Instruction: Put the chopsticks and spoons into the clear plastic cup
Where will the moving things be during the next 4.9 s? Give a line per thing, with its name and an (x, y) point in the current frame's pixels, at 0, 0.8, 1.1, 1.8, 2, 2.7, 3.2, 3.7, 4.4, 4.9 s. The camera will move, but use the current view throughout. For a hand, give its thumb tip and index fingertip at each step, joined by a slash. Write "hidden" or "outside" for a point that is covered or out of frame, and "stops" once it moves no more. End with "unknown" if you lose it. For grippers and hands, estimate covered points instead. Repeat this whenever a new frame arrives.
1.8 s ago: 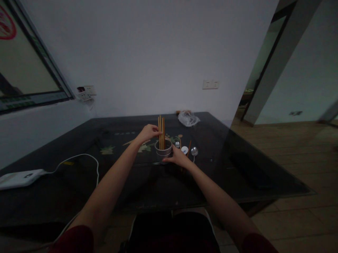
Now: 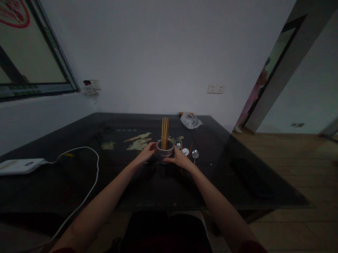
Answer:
pair of wooden chopsticks: (186, 148) (186, 148) (186, 148) (186, 148) (186, 148) (186, 148) (186, 148) (186, 148) (186, 148) (186, 159)
white soup spoon: (185, 153) (185, 153) (183, 155) (184, 152) (184, 151) (199, 146) (194, 146) stops
left hand: (157, 151)/(159, 145) (153, 152)/(154, 153) (155, 158)/(153, 160) (157, 157)/(155, 160) (157, 157)/(155, 160) (157, 158)/(156, 159) (157, 158)/(156, 159) (157, 157)/(156, 159) (156, 158)/(155, 159) (157, 160)/(156, 155)
right hand: (164, 161)/(167, 143) (183, 145)/(184, 147) (181, 152)/(186, 152) (184, 157)/(186, 153) (185, 157)/(186, 153) (200, 151)/(199, 149) (197, 149)/(196, 148) (196, 149)/(195, 148) (197, 146)/(197, 146) (188, 150)/(191, 150)

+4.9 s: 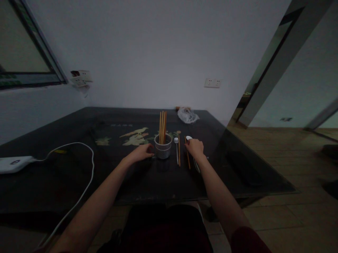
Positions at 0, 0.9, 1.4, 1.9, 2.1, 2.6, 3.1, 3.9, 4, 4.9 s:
pair of wooden chopsticks: (184, 153) (182, 149) (181, 149) (182, 151) (183, 149) (185, 139) (186, 133) (186, 131) (186, 132) (177, 117)
left hand: (155, 154)/(154, 150) (166, 157)/(163, 143) stops
right hand: (186, 144)/(189, 144) (184, 145)/(187, 145) (180, 145)/(184, 146) (181, 147)/(183, 146) (182, 146)/(185, 145) (184, 137)/(184, 135) (184, 136)/(185, 132) (184, 133)/(184, 133) (184, 132)/(185, 133) (176, 116)/(177, 119)

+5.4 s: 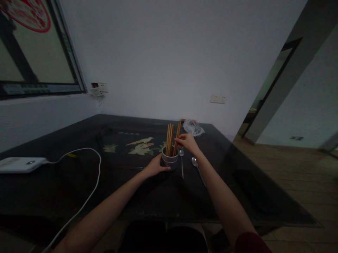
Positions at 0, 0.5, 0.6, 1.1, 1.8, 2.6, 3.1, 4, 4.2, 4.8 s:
long thin metal spoon: (182, 162) (182, 162) (182, 162) (182, 162) (182, 162) (182, 162) (182, 162) (182, 162) (183, 164) (192, 161)
metal tablespoon: (197, 167) (197, 167) (197, 167) (197, 167) (197, 167) (197, 167) (197, 167) (197, 167) (197, 167) (218, 166)
right hand: (173, 139)/(177, 142) (173, 140)/(176, 144) (172, 140)/(176, 144) (172, 136)/(174, 139) (172, 137)/(174, 140) (199, 150)/(197, 156) (202, 150)/(200, 157) (201, 153)/(199, 157) stops

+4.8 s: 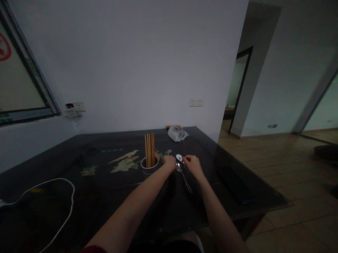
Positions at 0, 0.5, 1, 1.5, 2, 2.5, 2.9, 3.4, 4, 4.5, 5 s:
long thin metal spoon: (173, 167) (179, 163) (150, 141) (141, 150) (143, 154) (145, 157) stops
metal tablespoon: (181, 170) (181, 152) (149, 133) (139, 143) (140, 147) (143, 152) (147, 153) (145, 154) stops
left hand: (174, 163)/(174, 162) (181, 154)/(180, 154) (153, 135)/(152, 138) (142, 141)/(141, 145) (142, 146)/(141, 148) (147, 153)/(145, 155) (147, 155)/(146, 158) (146, 155)/(145, 158) (146, 155)/(145, 158) (146, 155)/(144, 159) (137, 154)/(138, 156)
right hand: (183, 157)/(182, 162) (187, 153)/(185, 158) (169, 161)/(168, 160) (156, 177)/(158, 160) (152, 178)/(154, 159) unknown

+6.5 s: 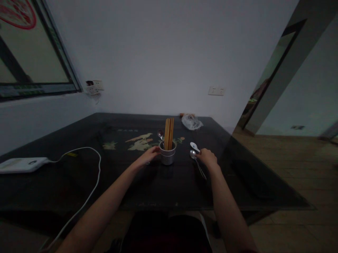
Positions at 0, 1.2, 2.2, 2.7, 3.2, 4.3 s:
metal tablespoon: (197, 162) (198, 132) (168, 140) stops
left hand: (159, 155)/(163, 150) (169, 161)/(167, 149) stops
right hand: (195, 155)/(199, 156) (197, 132)/(198, 134) (168, 142)/(171, 145) (170, 141)/(172, 142) (196, 143)/(196, 144) (192, 148)/(196, 147)

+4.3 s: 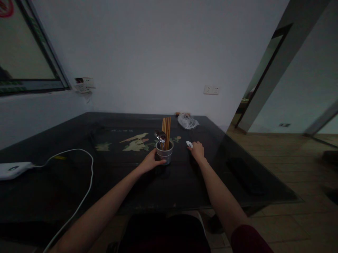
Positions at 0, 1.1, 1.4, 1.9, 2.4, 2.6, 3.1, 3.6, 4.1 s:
white soup spoon: (190, 145) (191, 138) (184, 131) (171, 137) (168, 144) stops
right hand: (189, 147)/(192, 146) (192, 139)/(193, 142) (186, 130)/(187, 132) (171, 140)/(173, 141) (170, 145)/(170, 148) (170, 145)/(170, 149) (174, 140)/(173, 141) (171, 142)/(168, 139) (177, 140)/(174, 140)

